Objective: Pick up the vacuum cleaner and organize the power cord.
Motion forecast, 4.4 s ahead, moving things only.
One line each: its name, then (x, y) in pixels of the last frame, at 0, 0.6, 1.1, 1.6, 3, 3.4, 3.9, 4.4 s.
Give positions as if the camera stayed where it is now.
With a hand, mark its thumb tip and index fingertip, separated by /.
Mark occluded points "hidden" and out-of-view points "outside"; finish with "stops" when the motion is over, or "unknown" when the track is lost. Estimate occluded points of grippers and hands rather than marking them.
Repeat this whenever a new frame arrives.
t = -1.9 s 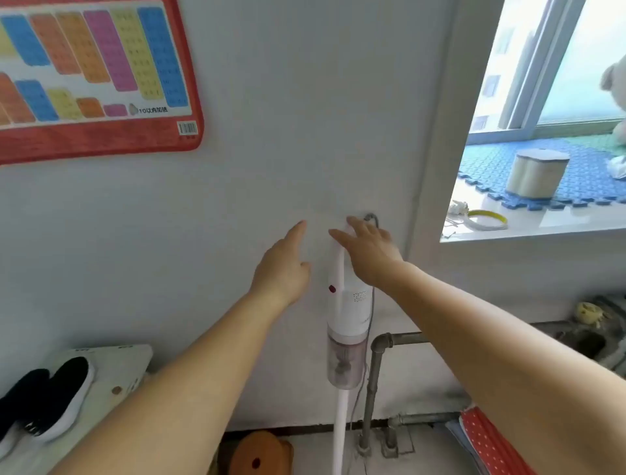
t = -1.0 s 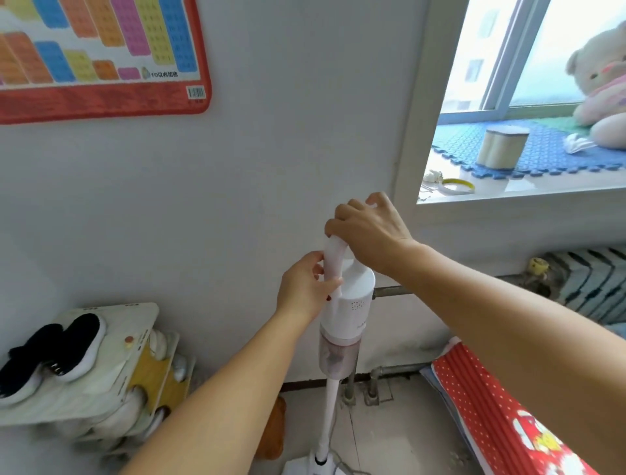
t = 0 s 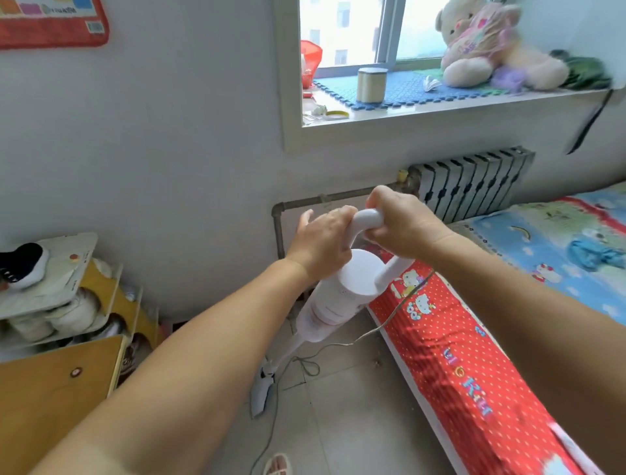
white stick vacuum cleaner: (331, 304) (400, 359) (388, 379) (384, 403) outside (329, 474) (332, 468) (339, 470)
grey power cord: (318, 355) (318, 355) (380, 427) (283, 376) outside outside outside outside
left hand: (346, 234)/(357, 221) (386, 311)/(402, 286) (395, 474)/(392, 471) (262, 389)/(240, 418) outside outside outside outside
right hand: (368, 226)/(367, 212) (416, 314)/(431, 287) (418, 337)/(433, 317) (430, 368)/(442, 354) outside outside outside outside

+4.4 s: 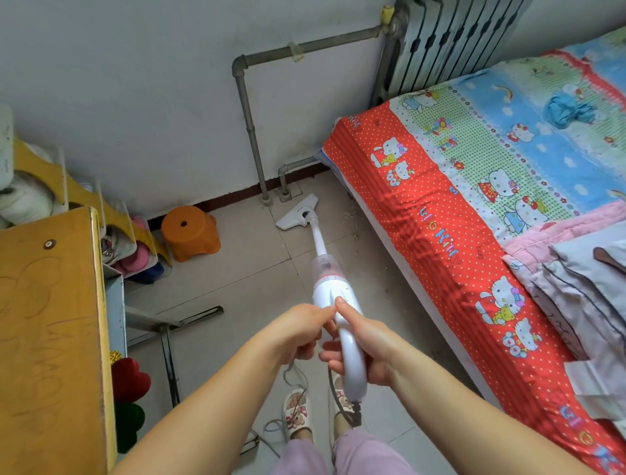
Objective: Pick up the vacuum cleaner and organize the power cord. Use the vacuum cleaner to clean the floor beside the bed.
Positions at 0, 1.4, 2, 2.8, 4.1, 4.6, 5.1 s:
white stick vacuum cleaner: (333, 291) (311, 303) (296, 293) (301, 288) (296, 297) (297, 300) (325, 370)
grey power cord: (293, 370) (230, 352) (221, 351) (223, 342) (216, 349) (200, 369) (210, 421)
left hand: (335, 304)/(336, 330) (238, 310)/(244, 315) (225, 291)/(235, 299) (215, 289)/(223, 306) (207, 310)/(218, 308) (210, 302)/(221, 301) (205, 359)/(218, 352)
right hand: (331, 299)/(322, 332) (310, 341)/(313, 336) (291, 325)/(300, 324) (289, 311)/(301, 318) (267, 321)/(277, 328) (269, 317)/(278, 325) (294, 382)/(306, 398)

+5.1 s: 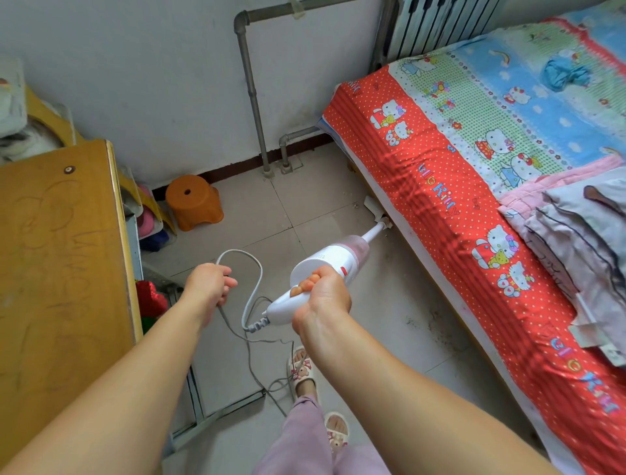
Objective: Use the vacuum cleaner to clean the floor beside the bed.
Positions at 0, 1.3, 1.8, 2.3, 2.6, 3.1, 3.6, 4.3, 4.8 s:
white stick vacuum cleaner: (333, 262) (333, 259) (312, 255) (329, 276) (328, 274) (313, 284) (316, 310) (391, 391) (420, 411)
grey power cord: (227, 321) (209, 355) (206, 338) (223, 336) (225, 335) (219, 339) (231, 372) (287, 430) (306, 451)
left hand: (219, 275)/(230, 272) (207, 282)/(221, 279) (210, 271)/(224, 270) (234, 268)/(248, 272) (238, 269)/(251, 273) (234, 274)/(246, 278) (239, 300)/(254, 302) (293, 352)/(309, 364) (317, 367)/(332, 378)
right hand: (304, 278)/(316, 283) (326, 259)/(341, 269) (311, 273)/(324, 274) (329, 305)/(329, 300) (333, 306)/(336, 299) (320, 323)/(323, 317) (338, 343)/(347, 341) (417, 425)/(428, 424) (446, 448)/(451, 449)

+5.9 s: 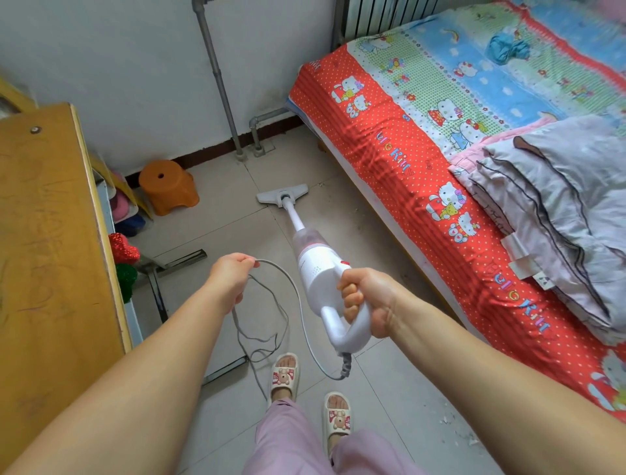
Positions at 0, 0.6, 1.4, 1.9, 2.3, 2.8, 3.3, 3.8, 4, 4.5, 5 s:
white stick vacuum cleaner: (320, 266) (367, 331) (345, 299) (308, 285) (279, 246) (257, 203) (257, 173) (267, 170) (273, 169) (281, 186) (271, 204)
grey power cord: (240, 323) (269, 367) (259, 344) (224, 330) (205, 324) (197, 317) (203, 312) (201, 308) (202, 305) (204, 302) (198, 307)
left hand: (247, 259)/(259, 266) (279, 300)/(293, 310) (267, 282)/(280, 288) (232, 265)/(245, 271) (200, 260)/(215, 260) (194, 256)/(208, 255) (201, 253)/(216, 254) (205, 251)/(218, 253) (207, 250)/(219, 252) (210, 246)/(222, 248) (204, 249)/(217, 250)
right hand: (338, 291)/(344, 285) (389, 365)/(384, 358) (351, 329)/(358, 325) (292, 313)/(304, 310) (264, 260)/(279, 262) (251, 208)/(266, 215) (259, 177)/(269, 182) (266, 175)/(274, 180) (270, 175)/(279, 179) (268, 193)/(277, 198) (249, 211)/(259, 217)

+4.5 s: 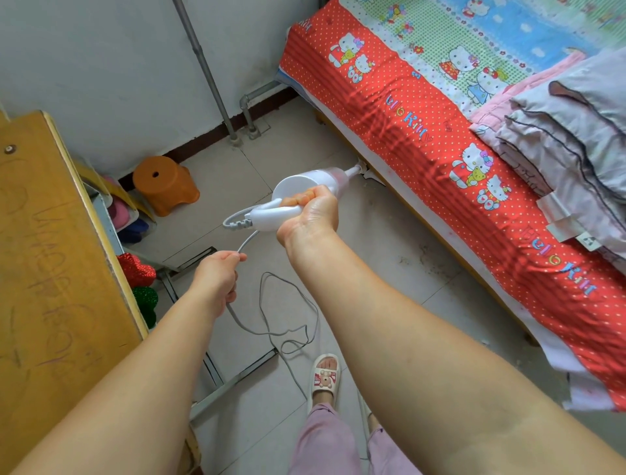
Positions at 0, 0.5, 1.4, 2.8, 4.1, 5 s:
white stick vacuum cleaner: (309, 183) (303, 209) (303, 249) outside (379, 339) (435, 376)
grey power cord: (237, 319) (231, 326) (220, 352) (286, 472) (263, 403) (296, 415)
left hand: (232, 257)/(245, 257) (226, 261)/(241, 261) (211, 291)/(229, 287) (291, 384)/(306, 406) (268, 329)/(282, 337) (305, 335)/(319, 346)
right hand: (294, 193)/(308, 200) (277, 219)/(293, 226) (283, 247)/(300, 256) outside (371, 337)/(400, 368) (404, 382)/(433, 412)

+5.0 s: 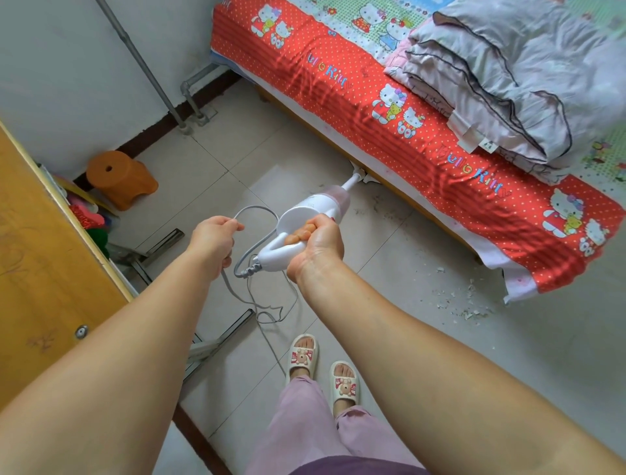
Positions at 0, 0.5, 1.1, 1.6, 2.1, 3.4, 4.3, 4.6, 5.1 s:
white stick vacuum cleaner: (315, 210) (327, 223) (351, 243) (362, 266) (330, 270) (244, 309) (260, 325) (255, 336) (259, 320)
grey power cord: (232, 289) (241, 297) (253, 313) (259, 329) (236, 338) (190, 344) (207, 342) stops
left hand: (230, 226)/(242, 231) (241, 232)/(253, 234) (255, 245)/(267, 247) (261, 261)/(274, 262) (240, 273)/(255, 276) (198, 273)/(213, 280) (221, 272)/(233, 284) stops
right hand: (298, 225)/(313, 232) (306, 235)/(322, 242) (329, 248)/(344, 258) (341, 265)/(362, 278) (323, 262)/(342, 274) (230, 319)/(244, 335) (249, 342)/(259, 347) (234, 353)/(242, 361) (233, 342)/(243, 343)

